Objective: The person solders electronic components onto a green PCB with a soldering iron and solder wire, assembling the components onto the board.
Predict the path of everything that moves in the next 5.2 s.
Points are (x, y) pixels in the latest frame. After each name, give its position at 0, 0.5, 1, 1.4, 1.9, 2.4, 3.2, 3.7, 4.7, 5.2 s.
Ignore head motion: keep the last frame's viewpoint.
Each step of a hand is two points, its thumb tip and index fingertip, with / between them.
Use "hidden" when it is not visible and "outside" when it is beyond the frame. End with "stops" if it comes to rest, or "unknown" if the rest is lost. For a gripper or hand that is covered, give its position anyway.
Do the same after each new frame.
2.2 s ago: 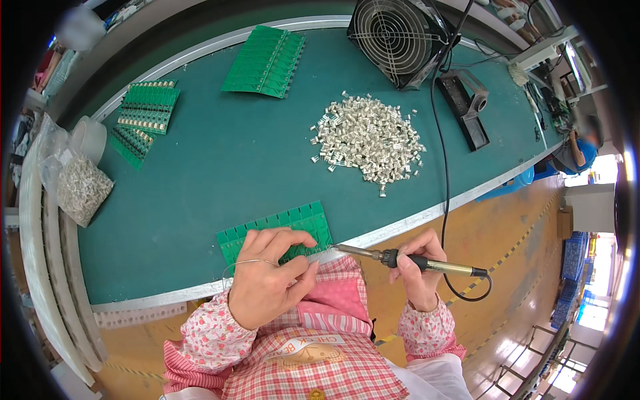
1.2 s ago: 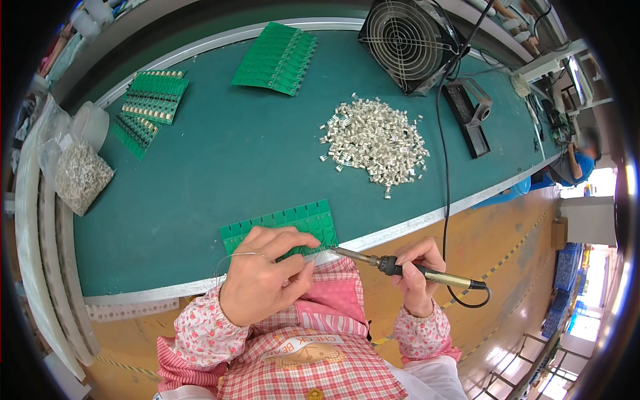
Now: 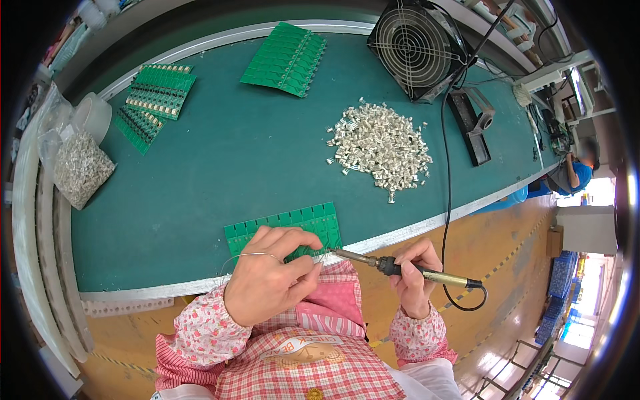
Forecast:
soldering iron: (406, 269) (406, 270) (405, 274) (397, 273) (401, 277) (390, 276) (393, 279) (382, 276) (388, 277) (373, 277)
thin solder wire: (251, 253) (252, 256) (243, 262) (244, 257) (243, 261) (237, 264) (232, 264) (233, 265) (221, 267) (227, 266)
left hand: (314, 269)/(304, 273) (315, 269)/(306, 271) (303, 273)/(288, 279) (305, 271)/(289, 276) (305, 274)/(288, 279) (297, 274)/(285, 276) (288, 277)/(277, 277) (285, 274)/(278, 274) (270, 277)/(262, 277) (277, 273)/(267, 275)
right hand: (404, 264)/(404, 260) (403, 264)/(405, 260) (405, 268)/(407, 261) (396, 266)/(395, 262) (394, 273)/(398, 266) (385, 271)/(387, 264) (384, 275)/(388, 268) (377, 270)/(379, 265) (384, 272)/(387, 266) (367, 271)/(372, 267)

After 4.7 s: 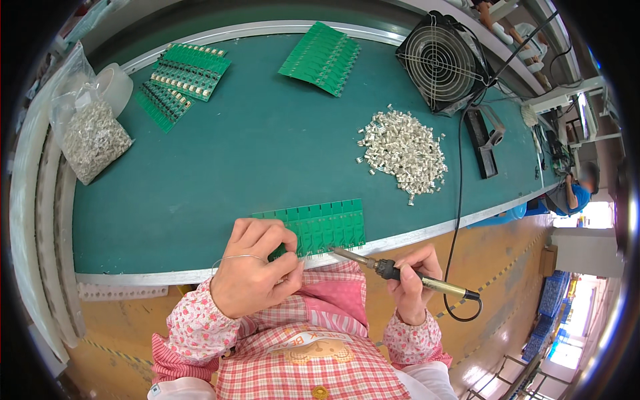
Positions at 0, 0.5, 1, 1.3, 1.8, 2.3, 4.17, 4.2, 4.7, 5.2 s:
soldering iron: (405, 274) (391, 274) (389, 279) (391, 281) (376, 281) (383, 282) (374, 287) (374, 287) (377, 286) (365, 287)
thin solder wire: (241, 256) (247, 256) (248, 256) (242, 275) (215, 278) (223, 264) (219, 262) (219, 262) (210, 265) (210, 264)
left hand: (291, 268)/(284, 268) (297, 265)/(288, 267) (298, 265)/(287, 267) (291, 283)/(285, 280) (279, 286)/(264, 284) (281, 273)/(272, 277) (278, 270)/(268, 275) (278, 270)/(268, 275) (267, 271)/(254, 277) (269, 271)/(255, 278)
right hand: (403, 268)/(404, 264) (387, 268)/(389, 265) (383, 274)/(386, 269) (374, 284)/(383, 274) (353, 281)/(367, 264) (375, 277)/(384, 267) (361, 284)/(371, 274) (361, 285)/(371, 276) (367, 284)/(375, 272) (352, 285)/(361, 276)

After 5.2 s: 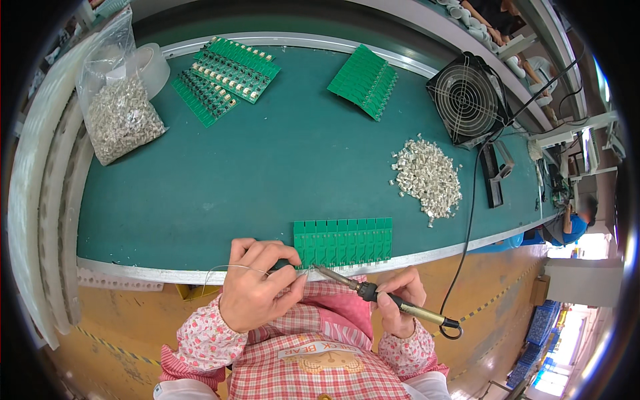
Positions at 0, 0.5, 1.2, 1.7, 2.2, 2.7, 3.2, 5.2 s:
soldering iron: (387, 298) (386, 300) (380, 298) (378, 299) (381, 302) (510, 249) (510, 189) (514, 183)
thin solder wire: (239, 266) (239, 267) (231, 264) (231, 262) (228, 258) (258, 202) (258, 169) hidden
green circuit board panel: (343, 242) (343, 242) (343, 242) (343, 242) (343, 242) (343, 242) (347, 195) (369, 81)
left hand: (298, 278)/(286, 284) (299, 278)/(286, 283) (291, 277)/(281, 282) (291, 273)/(284, 278) (281, 273)/(270, 281) (296, 230)/(294, 220) (321, 182)/(319, 178) unknown
right hand: (376, 296)/(384, 288) (375, 298)/(383, 290) (371, 293)/(380, 285) (368, 293)/(378, 286) (368, 296)/(379, 288) (512, 239)/(511, 240) (512, 183)/(507, 177) (549, 81)/(539, 131)

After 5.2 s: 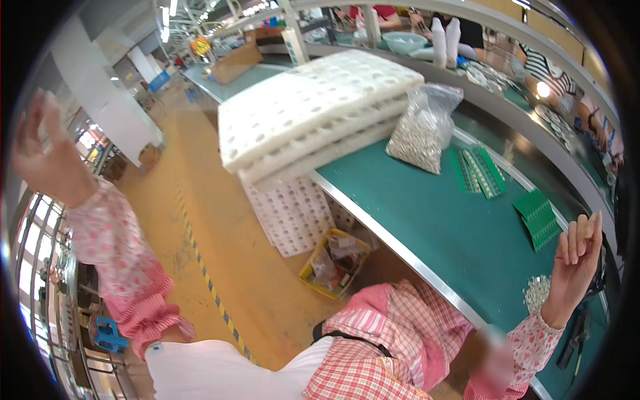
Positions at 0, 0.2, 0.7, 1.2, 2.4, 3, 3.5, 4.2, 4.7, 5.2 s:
thin solder wire: hidden (444, 198) (450, 237) hidden (480, 222) (479, 220) (477, 219) (481, 219) stops
green circuit board panel with cream sockets: (487, 172) (487, 172) (487, 172) (486, 180) (493, 253) (492, 259) (495, 250) (492, 252) stops
left hand: (59, 116)/(38, 120) (223, 180)/(165, 178) (472, 267)/(468, 262) (484, 187)/(487, 161) (471, 239)/(477, 232) (494, 252)/(498, 251) (501, 250)/(503, 245) (502, 257)/(504, 251) (499, 258)/(503, 248) (498, 262)/(503, 251)
right hand: (601, 222)/(591, 244) (556, 201)/(542, 218) (491, 266)/(491, 279) (520, 306)/(512, 318) (513, 270)/(509, 260) (534, 321)/(543, 317) (530, 356)/(535, 352) (522, 254)/(521, 256) (517, 243)/(511, 247) (515, 246)/(511, 249)

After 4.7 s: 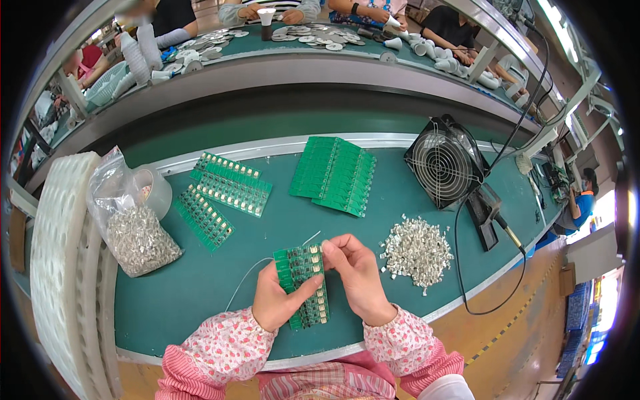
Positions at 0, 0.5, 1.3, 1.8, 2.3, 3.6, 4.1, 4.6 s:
thin solder wire: (260, 261) (264, 265) (259, 265) (254, 274) (259, 272) (263, 264) stops
green circuit board panel with cream sockets: (303, 286) (308, 288) (307, 292) (295, 297) (301, 299) (300, 297) (305, 296) (310, 297)
small silver component: (322, 247) (320, 253) (317, 253) (323, 254) (327, 256) (321, 253) (322, 257) (324, 261)
left hand: (320, 280)/(315, 260) (322, 286)/(318, 266) (321, 282)/(314, 271) (316, 284)/(318, 274) (323, 283)/(323, 276) (322, 279)/(317, 271) (322, 285)/(316, 275) (321, 288)/(318, 278)
right hand: (326, 247)/(324, 252) (326, 250)/(325, 253) (365, 257)/(373, 245) (391, 260)/(392, 252) (393, 256)/(394, 248) (326, 264)/(323, 265) (326, 268)/(326, 268) (326, 270)/(327, 270)

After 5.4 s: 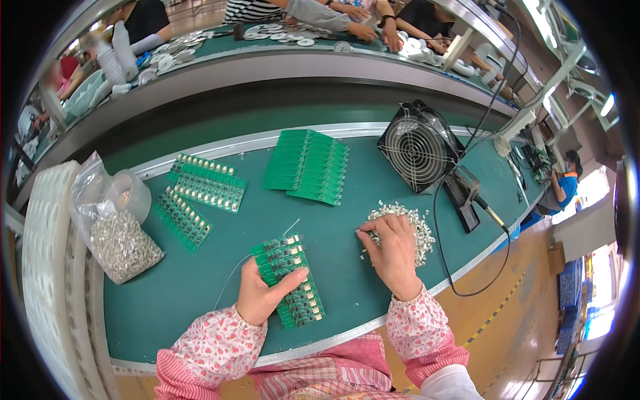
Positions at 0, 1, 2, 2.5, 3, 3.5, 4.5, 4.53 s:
small silver component: (301, 237) (302, 235) (298, 236) (303, 235) (292, 224) (295, 224) (300, 233) (300, 233)
right hand: (364, 234)/(369, 224) (341, 263)/(338, 254) (310, 255)/(308, 258) (312, 257)/(316, 254) (366, 240)/(368, 236) (311, 254)/(307, 255) (312, 263)/(314, 259) (312, 263)/(314, 259)

